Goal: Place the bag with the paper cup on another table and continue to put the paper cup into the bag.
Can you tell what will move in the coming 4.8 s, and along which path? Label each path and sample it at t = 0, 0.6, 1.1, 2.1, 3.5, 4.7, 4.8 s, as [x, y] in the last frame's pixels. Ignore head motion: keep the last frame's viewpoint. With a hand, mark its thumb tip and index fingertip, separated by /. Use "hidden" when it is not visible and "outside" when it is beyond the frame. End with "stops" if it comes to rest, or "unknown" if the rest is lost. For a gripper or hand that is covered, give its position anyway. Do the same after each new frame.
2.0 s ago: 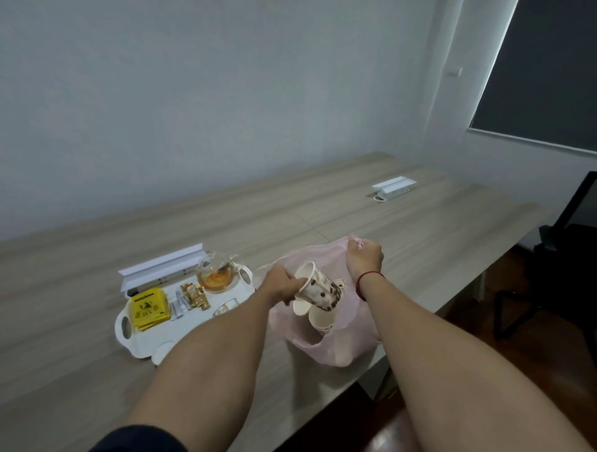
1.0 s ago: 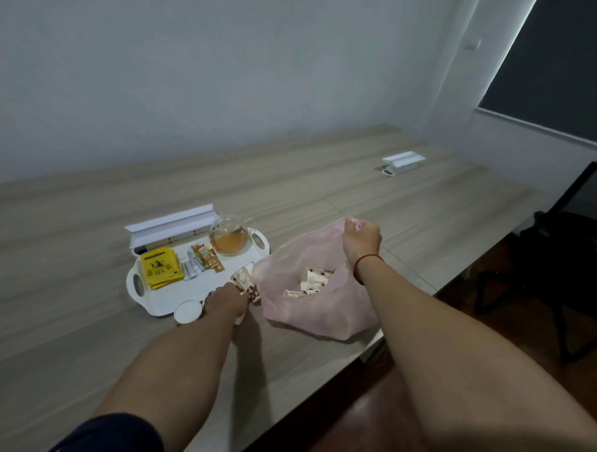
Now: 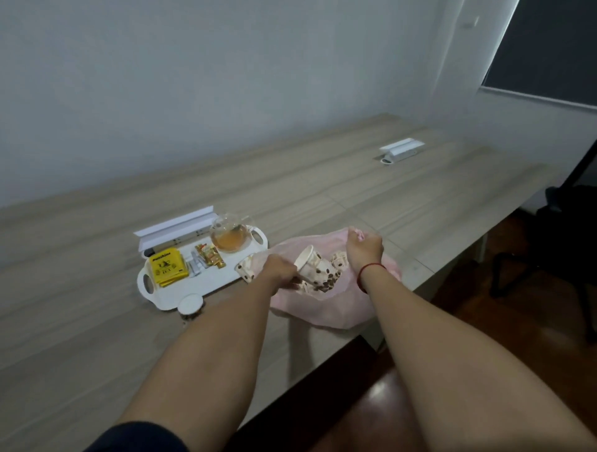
pink plastic bag: [326, 284] [321, 282] [318, 284] [313, 293] [302, 289] [338, 273] [347, 251]
patterned paper cup: [315, 268] [293, 292] [293, 292] hidden hidden hidden hidden
patterned paper cup: [249, 267] [253, 271] [249, 281] [288, 298] hidden hidden hidden
patterned paper cup: [191, 308] [191, 308] [191, 308] [191, 308] [298, 287] hidden hidden
left hand: [296, 272]/[300, 274] [247, 268]/[240, 255] [245, 260]/[239, 261] [238, 282]/[239, 293] [304, 269]/[301, 298] [282, 243]/[287, 249] [285, 208]/[291, 211]
right hand: [355, 230]/[354, 245] [336, 235]/[339, 246] [334, 238]/[336, 248] [311, 248]/[309, 261] [335, 233]/[331, 249] [374, 213]/[383, 228] [377, 188]/[393, 201]

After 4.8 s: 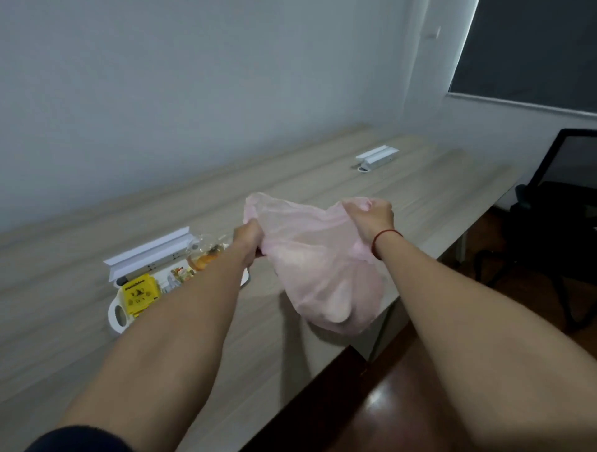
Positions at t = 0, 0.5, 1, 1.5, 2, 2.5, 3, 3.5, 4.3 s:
pink plastic bag: [322, 266] [324, 233] [308, 260] [305, 257] [315, 275] [310, 271] [320, 282] [321, 288] [312, 273]
left hand: [257, 226]/[264, 228] [227, 184]/[220, 196] [287, 215]/[268, 213] [228, 218]/[233, 226] [244, 218]/[250, 230] [262, 228]/[258, 249] [287, 246]/[275, 247] [301, 223]/[277, 239] [264, 229]/[272, 226]
right hand: [346, 202]/[361, 214] [417, 171]/[420, 179] [332, 200]/[346, 209] [364, 221]/[359, 226] [342, 219]/[342, 231] [344, 203]/[353, 231] [343, 238]/[334, 237] [346, 230]/[331, 244] [340, 251]/[330, 253]

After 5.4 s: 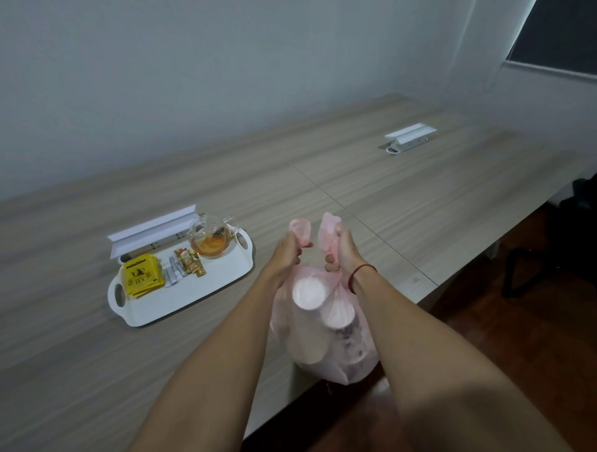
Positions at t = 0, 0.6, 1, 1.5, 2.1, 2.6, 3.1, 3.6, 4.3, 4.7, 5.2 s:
pink plastic bag: [324, 317] [320, 311] [317, 309] [316, 304] [317, 308] [309, 307] [309, 303] [307, 287] [318, 306] [319, 309] [308, 305]
left hand: [293, 238]/[310, 240] [311, 256]/[304, 242] [307, 241]/[312, 243] [285, 238]/[316, 256] [310, 259]/[301, 250] [297, 256]/[310, 259] [288, 252]/[286, 247] [250, 242]/[249, 250] [298, 244]/[303, 248] [297, 248]/[294, 260] [247, 249]/[252, 261]
right hand: [336, 227]/[321, 241] [311, 216]/[303, 249] [316, 229]/[302, 257] [330, 226]/[315, 259] [326, 229]/[315, 258] [319, 228]/[310, 257] [319, 231]/[312, 261] [337, 235]/[336, 254] [339, 235]/[319, 261] [320, 230]/[308, 261] [303, 259]/[312, 260]

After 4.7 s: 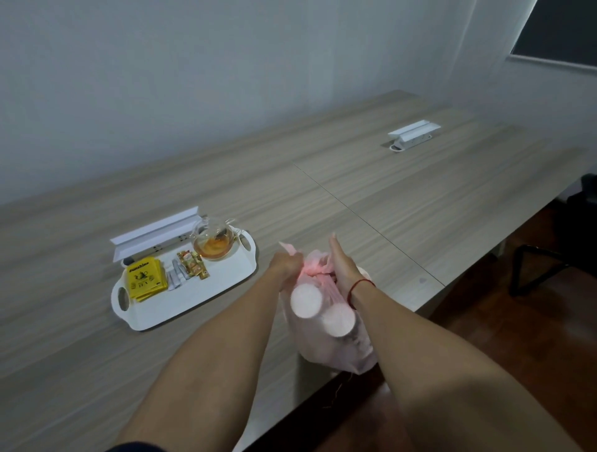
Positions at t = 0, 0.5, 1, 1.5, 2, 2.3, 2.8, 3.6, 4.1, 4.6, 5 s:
pink plastic bag: [325, 312] [313, 308] [305, 288] [309, 292] [308, 293] [308, 295] [304, 294] [307, 291] [300, 280] [310, 280] [318, 289]
left hand: [301, 250]/[298, 262] [251, 252]/[256, 264] [267, 228]/[281, 232] [289, 251]/[298, 249] [295, 248]/[298, 254] [295, 250]/[302, 251] [292, 264]/[282, 254] [293, 250]/[295, 258] [257, 255]/[257, 267] [293, 275]/[288, 265] [289, 280]/[291, 287]
right hand: [325, 232]/[313, 264] [307, 261]/[317, 262] [299, 240]/[296, 245] [307, 243]/[307, 251] [296, 233]/[292, 252] [304, 236]/[300, 252] [298, 239]/[288, 250] [299, 244]/[300, 262] [312, 246]/[326, 256] [338, 247]/[333, 241] [336, 271]/[331, 274]

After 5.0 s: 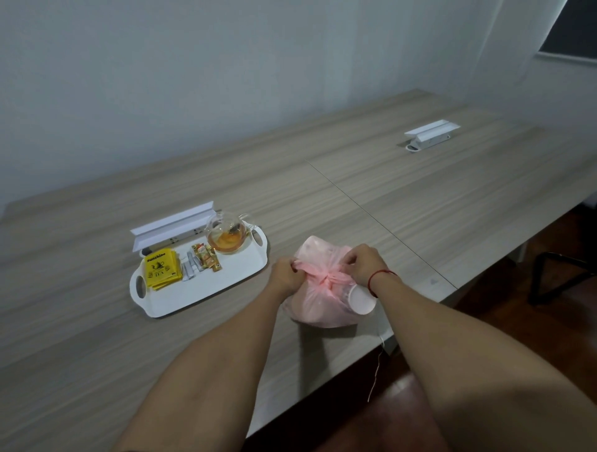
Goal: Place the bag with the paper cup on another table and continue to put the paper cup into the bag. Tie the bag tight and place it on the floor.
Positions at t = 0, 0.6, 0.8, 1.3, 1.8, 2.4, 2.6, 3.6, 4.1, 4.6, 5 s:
pink plastic bag: [326, 284] [263, 238] [160, 277] hidden hidden hidden hidden hidden hidden hidden hidden
left hand: [299, 274]/[300, 282] [226, 212]/[234, 215] [86, 257]/[99, 261] unknown
right hand: [346, 268]/[341, 270] [281, 204]/[280, 206] [169, 232]/[169, 234] unknown

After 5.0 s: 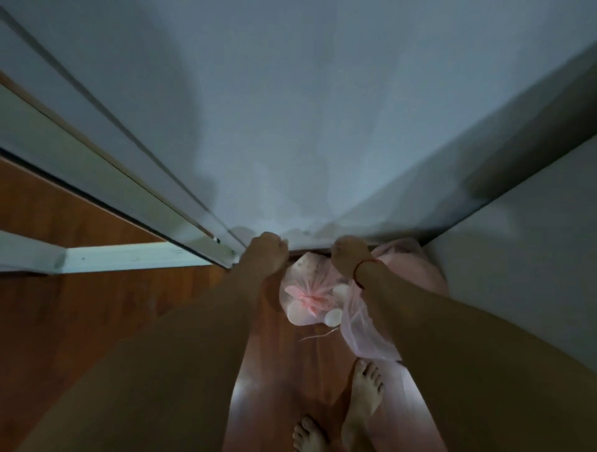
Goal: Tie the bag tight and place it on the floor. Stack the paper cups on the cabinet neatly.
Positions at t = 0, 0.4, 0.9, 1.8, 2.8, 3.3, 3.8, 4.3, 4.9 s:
left hand: [283, 239]/[275, 249] [291, 134]/[238, 169] unknown
right hand: [333, 245]/[338, 250] [378, 182]/[386, 209] unknown

